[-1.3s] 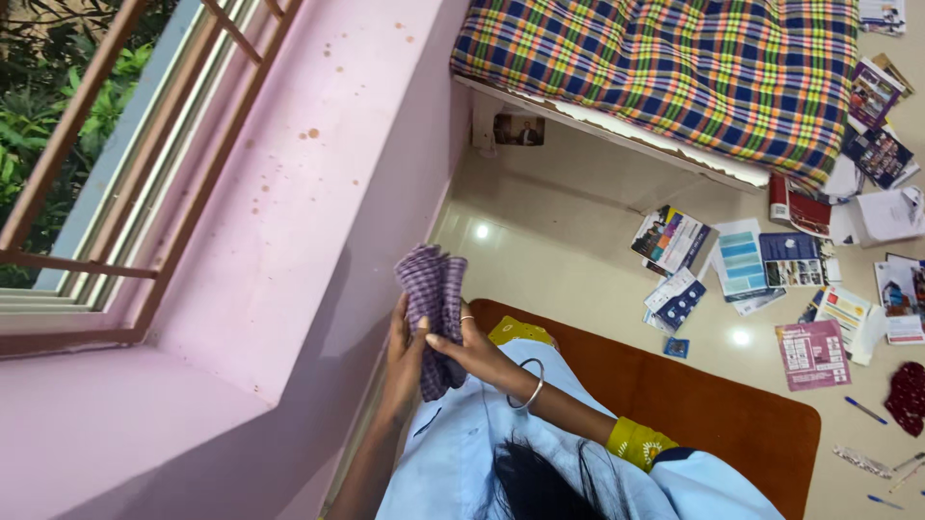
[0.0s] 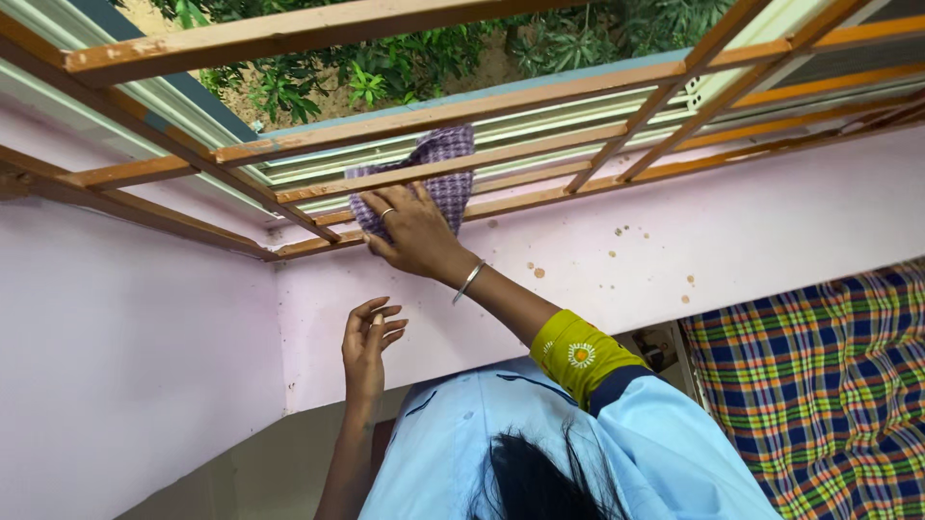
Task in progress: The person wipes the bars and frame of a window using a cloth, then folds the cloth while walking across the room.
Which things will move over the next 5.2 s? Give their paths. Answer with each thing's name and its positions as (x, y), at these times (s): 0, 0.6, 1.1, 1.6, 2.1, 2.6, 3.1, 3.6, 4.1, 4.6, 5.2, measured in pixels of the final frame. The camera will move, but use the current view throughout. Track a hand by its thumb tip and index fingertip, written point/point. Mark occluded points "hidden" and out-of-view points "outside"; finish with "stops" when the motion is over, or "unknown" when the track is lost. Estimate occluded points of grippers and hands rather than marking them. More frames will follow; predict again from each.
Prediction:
purple checkered cloth: (422, 183) (511, 175) (389, 212) (469, 196) (473, 185) (534, 105) (352, 175) (492, 150) (434, 169) (404, 178) (559, 143)
left hand: (381, 314)/(385, 297) (543, 220)/(511, 167) (436, 235)/(386, 199) (490, 242)/(467, 184) (471, 206)/(469, 170) (535, 174)/(549, 130) (364, 193)/(351, 180) (489, 171)/(498, 130) (429, 194)/(430, 147) (394, 195)/(387, 157) (557, 166)/(571, 120)
right hand: (371, 241)/(367, 193) (529, 211)/(532, 149) (423, 221)/(406, 188) (483, 220)/(481, 175) (500, 203)/(481, 166) (548, 186)/(552, 137) (386, 206)/(368, 175) (514, 155)/(512, 130) (465, 178)/(447, 145) (424, 191)/(406, 154) (569, 175)/(578, 132)

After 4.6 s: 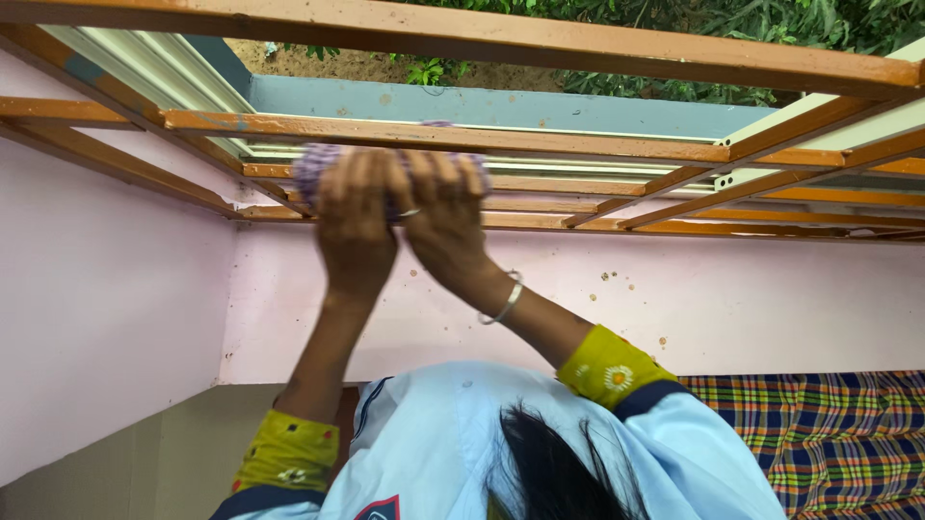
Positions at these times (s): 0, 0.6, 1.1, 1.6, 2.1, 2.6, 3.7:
purple checkered cloth: (390, 178) (565, 184) (327, 164) (551, 187) (326, 169) (539, 209) (492, 203)
left hand: (376, 192)/(376, 150) (558, 205)/(584, 165) (327, 183)/(303, 143) (539, 195)/(568, 158) (314, 183)/(310, 150) (508, 242)/(536, 215) (473, 220)/(488, 195)
right hand: (409, 195)/(397, 153) (567, 218)/(588, 179) (350, 215)/(322, 172) (568, 224)/(579, 179) (361, 197)/(331, 152) (557, 249)/(541, 217) (508, 222)/(500, 191)

